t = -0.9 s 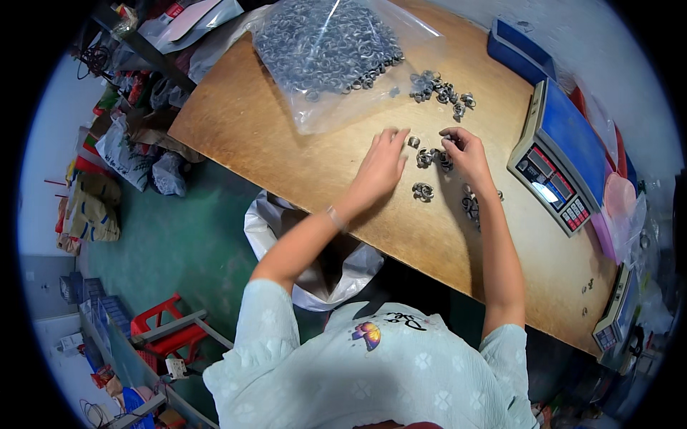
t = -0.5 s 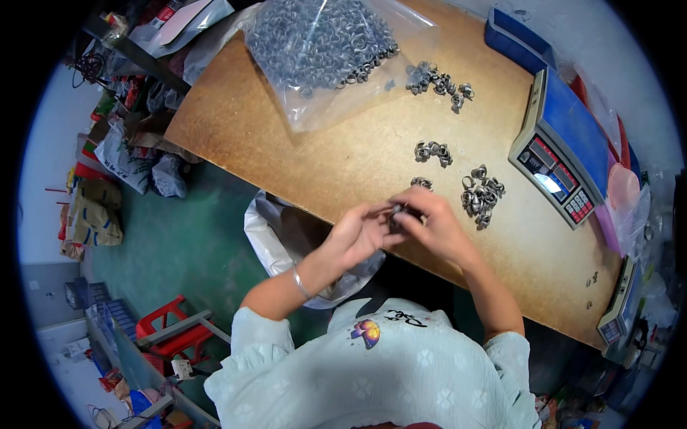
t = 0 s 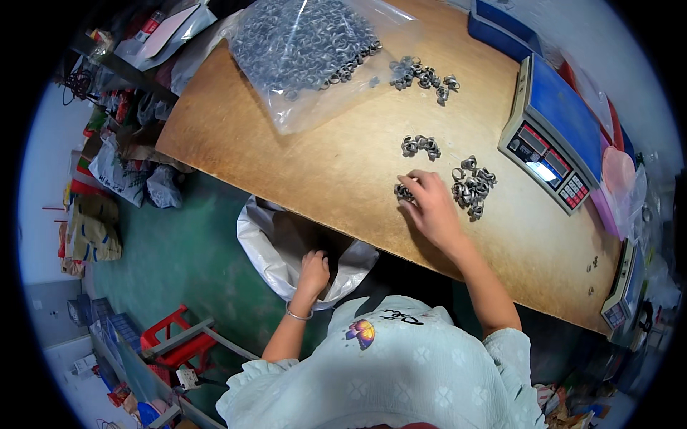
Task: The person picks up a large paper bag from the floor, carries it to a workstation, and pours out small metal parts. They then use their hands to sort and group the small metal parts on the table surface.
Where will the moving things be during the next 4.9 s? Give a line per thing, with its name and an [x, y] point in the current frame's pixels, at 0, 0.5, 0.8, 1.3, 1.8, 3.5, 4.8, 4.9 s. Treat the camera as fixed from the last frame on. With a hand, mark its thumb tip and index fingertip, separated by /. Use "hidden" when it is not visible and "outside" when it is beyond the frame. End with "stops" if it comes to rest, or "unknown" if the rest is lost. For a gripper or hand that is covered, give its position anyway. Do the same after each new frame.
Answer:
loose pile of metal rings: [423, 78] [423, 78] [423, 78] [426, 99] [438, 145] hidden [436, 144] [436, 144]
left hand: [326, 255]/[323, 250] [377, 256]/[384, 247] [413, 106]/[419, 88] [408, 107]/[413, 99] [390, 129]/[392, 124] [347, 232]/[353, 226] [359, 203]/[373, 208] [354, 241]/[361, 242]
right hand: [406, 199]/[409, 182] [469, 166]/[468, 165] [466, 107]/[457, 99] [431, 118]/[435, 117] [460, 147]/[461, 140] [409, 123]/[413, 112] [400, 159]/[398, 147] [402, 173]/[400, 155]

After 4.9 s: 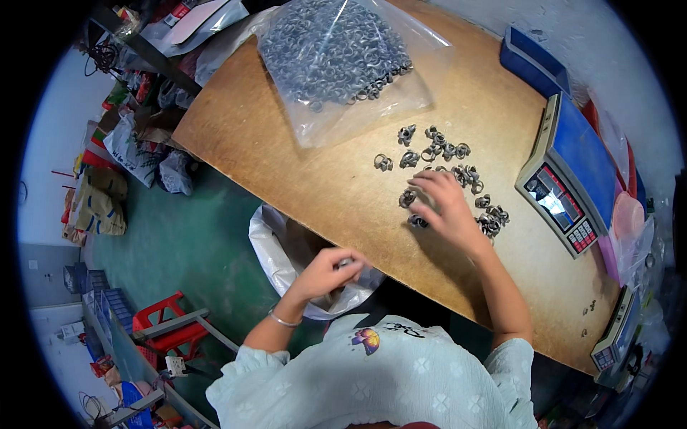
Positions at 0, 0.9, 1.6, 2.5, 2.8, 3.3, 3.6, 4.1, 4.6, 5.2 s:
small bunch of metal rings: [408, 198] hidden [430, 219] hidden hidden hidden hidden hidden hidden hidden
small bunch of metal rings: [383, 162] [383, 162] [383, 162] [345, 250] hidden hidden hidden hidden hidden hidden
small bunch of metal rings: [409, 159] [409, 159] [409, 159] [417, 196] [431, 216] [410, 231] [413, 235] [339, 275] [377, 273] [386, 267]
left hand: [359, 263]/[367, 265] [409, 232]/[412, 214] [333, 277]/[337, 270] [341, 238]/[354, 241] [338, 271]/[336, 264] [391, 236]/[399, 225] [408, 243]/[410, 224] [351, 271]/[352, 271] [376, 257]/[393, 258] [386, 258]/[396, 259]
right hand: [416, 202]/[416, 183] [423, 223]/[419, 213] [431, 232]/[433, 214] [421, 196]/[421, 189] [444, 207]/[444, 202] [421, 234]/[420, 230] [427, 231]/[419, 227] [435, 226]/[442, 213] [408, 241]/[416, 234] [439, 198]/[452, 175]

